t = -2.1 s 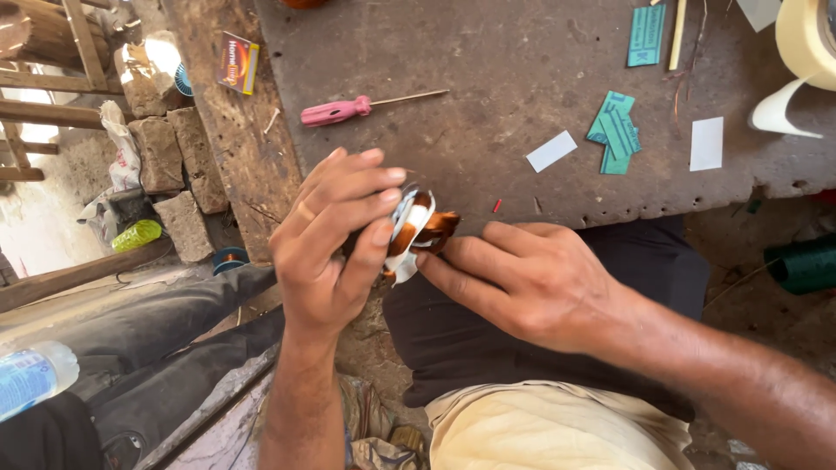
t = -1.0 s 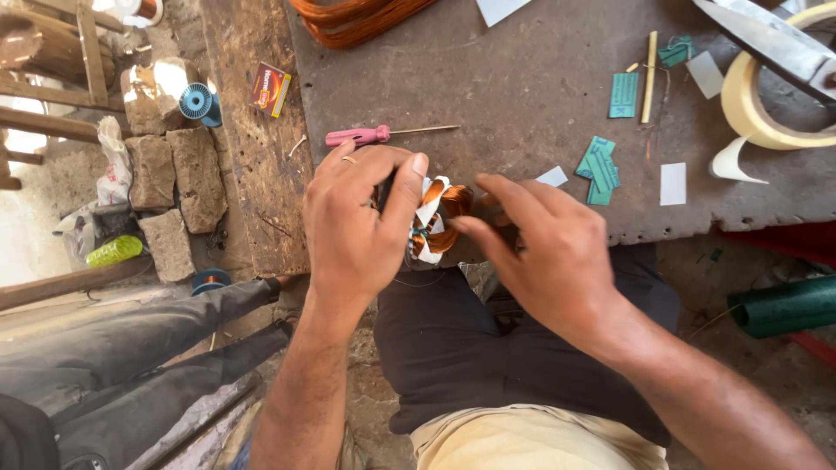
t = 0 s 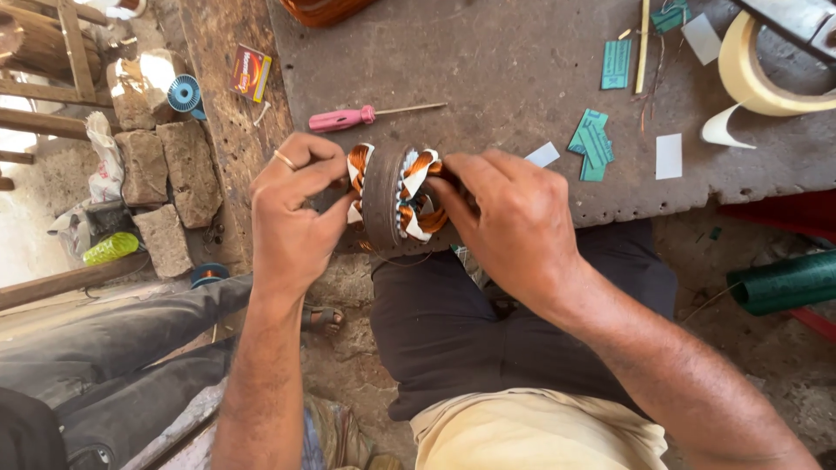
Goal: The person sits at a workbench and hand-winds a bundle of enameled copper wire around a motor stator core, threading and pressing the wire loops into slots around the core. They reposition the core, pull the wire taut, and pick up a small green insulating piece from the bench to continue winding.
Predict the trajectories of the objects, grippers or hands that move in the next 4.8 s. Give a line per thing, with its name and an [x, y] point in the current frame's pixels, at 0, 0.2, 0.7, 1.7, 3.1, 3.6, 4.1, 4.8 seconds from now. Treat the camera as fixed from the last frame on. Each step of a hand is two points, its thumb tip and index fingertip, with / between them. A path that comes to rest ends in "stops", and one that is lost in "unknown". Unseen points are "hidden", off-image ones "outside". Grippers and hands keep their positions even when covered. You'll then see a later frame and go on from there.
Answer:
motor stator with copper windings: [392, 197] [393, 198] [389, 192] [383, 184] [382, 177] [380, 176] [372, 178] [373, 173]
left hand: [356, 194]/[349, 170] [353, 182]/[355, 165] [357, 179]/[354, 155] [351, 175]/[351, 164] [341, 164]/[351, 145] [365, 161]/[358, 151] [359, 157]/[355, 153] [348, 162]/[349, 155]
right hand: [438, 183]/[448, 162] [437, 178]/[449, 168] [434, 179]/[446, 165] [428, 180]/[434, 159] [431, 174]/[434, 154] [431, 175]/[431, 153] [426, 170]/[421, 149] [432, 167]/[434, 152]

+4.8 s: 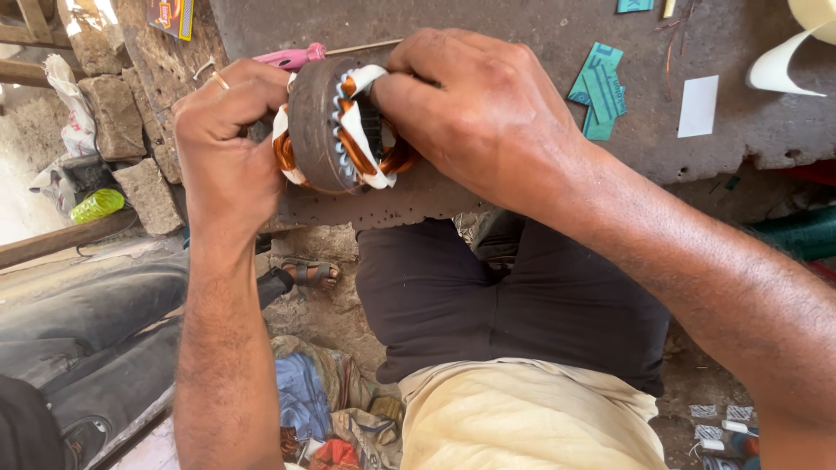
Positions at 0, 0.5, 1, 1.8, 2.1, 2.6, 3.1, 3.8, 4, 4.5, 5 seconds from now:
motor stator with copper windings: [334, 127] [340, 130] [334, 132] [346, 149] [337, 161] [329, 164] [335, 166] [347, 152] [337, 180] stops
small green insulating piece: [604, 93] [604, 93] [604, 93] [604, 93] [604, 93] [604, 93] [604, 93] [601, 89] [550, 157] [528, 263] [489, 325]
left hand: [310, 113]/[308, 104] [306, 101]/[312, 96] [310, 91]/[299, 37] [329, 103]/[334, 63] [338, 117]/[346, 79] [343, 127]/[340, 80] [338, 123]/[340, 78] [347, 127]/[345, 68] [305, 151]/[275, 52] [462, 317]/[432, 299] [475, 351]/[469, 314]
right hand: [403, 119]/[403, 99] [398, 112]/[409, 99] [383, 111]/[393, 84] [448, 113]/[448, 80] [406, 145]/[414, 102] [402, 146]/[408, 106] [438, 207]/[395, 186] [611, 142]/[617, 98] [557, 197]/[559, 169] [556, 256]/[553, 252] [490, 345]/[491, 317]

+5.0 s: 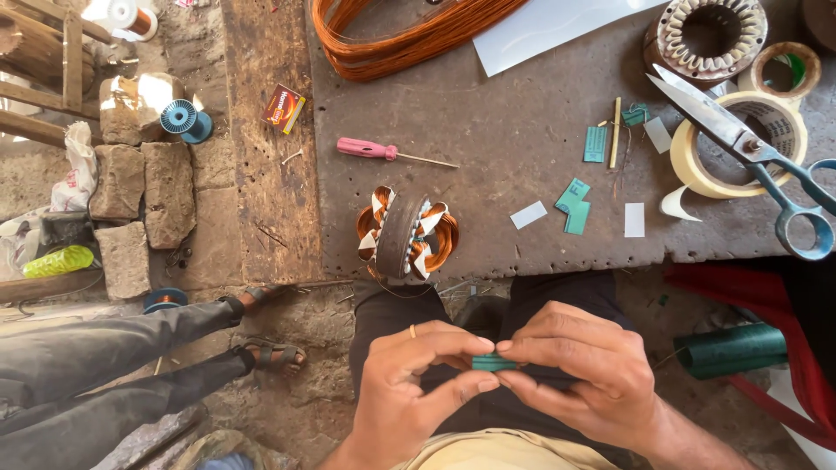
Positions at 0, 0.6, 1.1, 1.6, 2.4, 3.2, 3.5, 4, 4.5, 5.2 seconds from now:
motor stator with copper windings: [404, 236] [404, 236] [412, 213] [411, 202] [412, 200] [414, 203] [413, 205] [416, 208] [411, 217] [403, 218]
small green insulating piece: [494, 362] [495, 376] [440, 202] [439, 188] [435, 191] [434, 193] hidden hidden hidden hidden
left hand: [488, 378]/[485, 346] [469, 384]/[459, 375] [440, 142]/[426, 168] [447, 126]/[420, 172] [447, 129]/[436, 158] [447, 130]/[441, 155] [451, 132]/[445, 154] [446, 149]/[446, 160] [448, 159]/[440, 166] [437, 194]/[436, 190]
right hand: [500, 372]/[507, 344] [504, 385]/[509, 365] [459, 216]/[458, 201] [452, 208]/[450, 193] [455, 208]/[455, 194] [475, 235]/[451, 195] [468, 233]/[442, 190] [480, 241]/[452, 201] [475, 244]/[445, 202] [432, 270]/[410, 254]

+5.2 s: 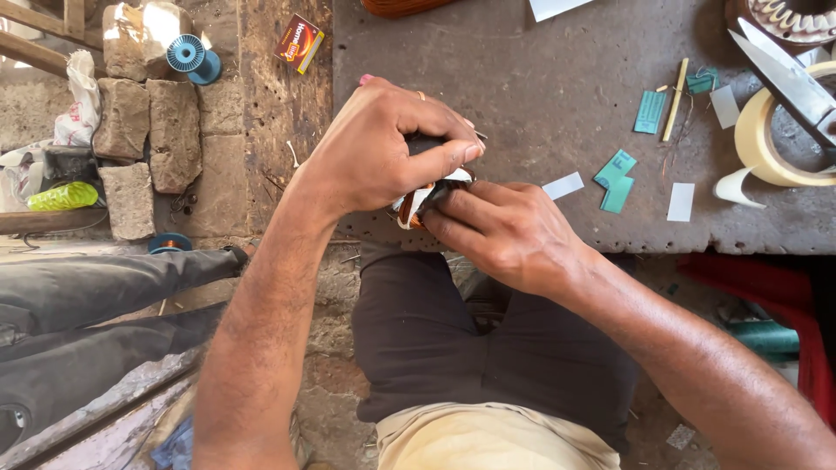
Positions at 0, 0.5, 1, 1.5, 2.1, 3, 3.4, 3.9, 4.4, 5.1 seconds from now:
motor stator with copper windings: [425, 176] [424, 177] [416, 187] [377, 192] [353, 200] [378, 194] [381, 192] [388, 171] [388, 176] [403, 175]
left hand: [471, 150]/[468, 146] [466, 153]/[468, 153] [448, 189]/[459, 176] [411, 229]/[417, 104] [359, 241]/[257, 186] [349, 142]/[338, 84] [354, 139]/[346, 84] [388, 217]/[337, 97] [398, 222]/[338, 123] [369, 229]/[361, 168]
right hand: [454, 236]/[432, 217] [439, 244]/[420, 222] [461, 245]/[438, 224] [471, 207]/[430, 140] [443, 283]/[411, 250] [411, 259]/[411, 203] [425, 229]/[416, 211] [436, 212]/[424, 186] [425, 223]/[425, 187] [431, 206]/[440, 175]

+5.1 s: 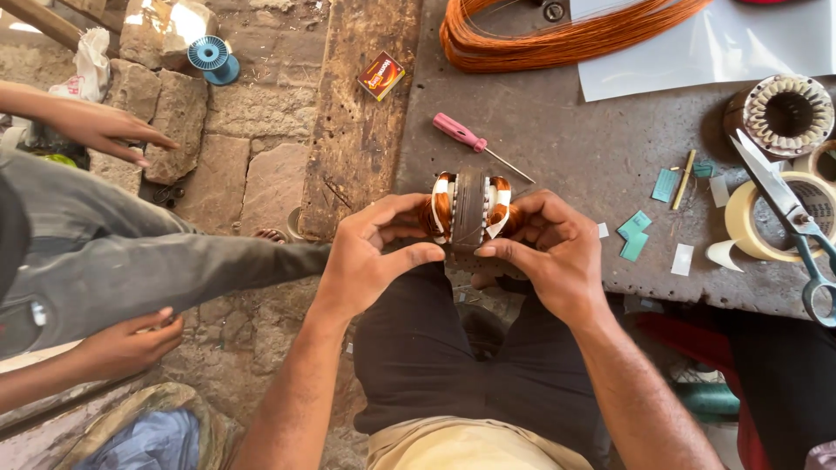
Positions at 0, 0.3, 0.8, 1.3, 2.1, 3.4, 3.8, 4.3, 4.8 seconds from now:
motor stator with copper windings: [470, 211] [471, 210] [470, 211] [470, 212] [469, 211] [464, 216] [465, 220] [466, 224] [467, 234]
left hand: [438, 252]/[432, 200] [436, 239]/[433, 206] [424, 238]/[429, 211] [422, 217]/[432, 206] [420, 233]/[424, 203] [469, 255]/[453, 211] [469, 262]/[440, 230] [473, 263]/[437, 245] [470, 271]/[438, 254]
right hand: [488, 242]/[499, 217] [489, 242]/[500, 218] [488, 241]/[501, 218] [487, 240]/[501, 216] [491, 235]/[503, 213] [494, 257]/[502, 224] [478, 274]/[502, 228] [477, 268]/[505, 240] [478, 276]/[505, 252]

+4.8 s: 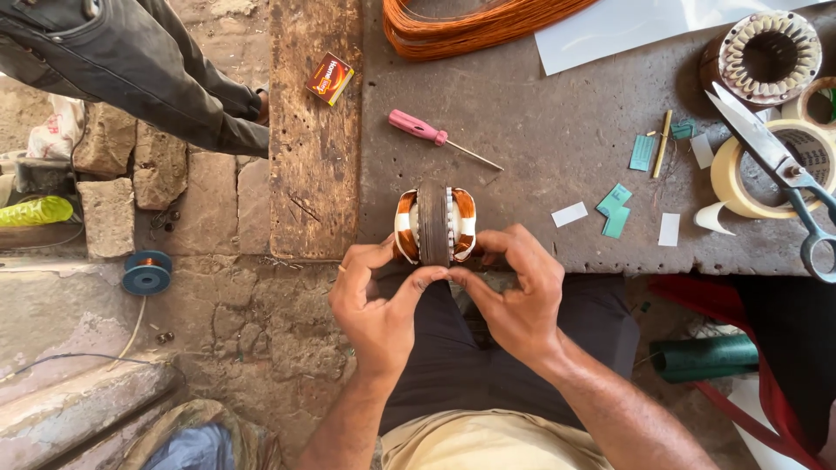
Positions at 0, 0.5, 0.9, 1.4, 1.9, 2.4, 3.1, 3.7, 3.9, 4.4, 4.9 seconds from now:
left hand: [439, 266]/[403, 253] [396, 252]/[369, 184] [436, 204]/[443, 172] [416, 214]/[431, 180] [354, 255]/[362, 211] [417, 274]/[402, 252] [418, 281]/[402, 252] [442, 282]/[425, 245] [444, 276]/[425, 251] [446, 272]/[423, 267] [412, 281]/[364, 199]
right hand: [451, 268]/[474, 241] [446, 274]/[473, 240] [495, 229]/[491, 172] [476, 232]/[405, 185] [529, 200]/[503, 175] [470, 265]/[468, 243] [476, 269]/[475, 237] [453, 292]/[463, 236] [454, 277]/[469, 246] [459, 273]/[472, 249] [482, 269]/[496, 211]

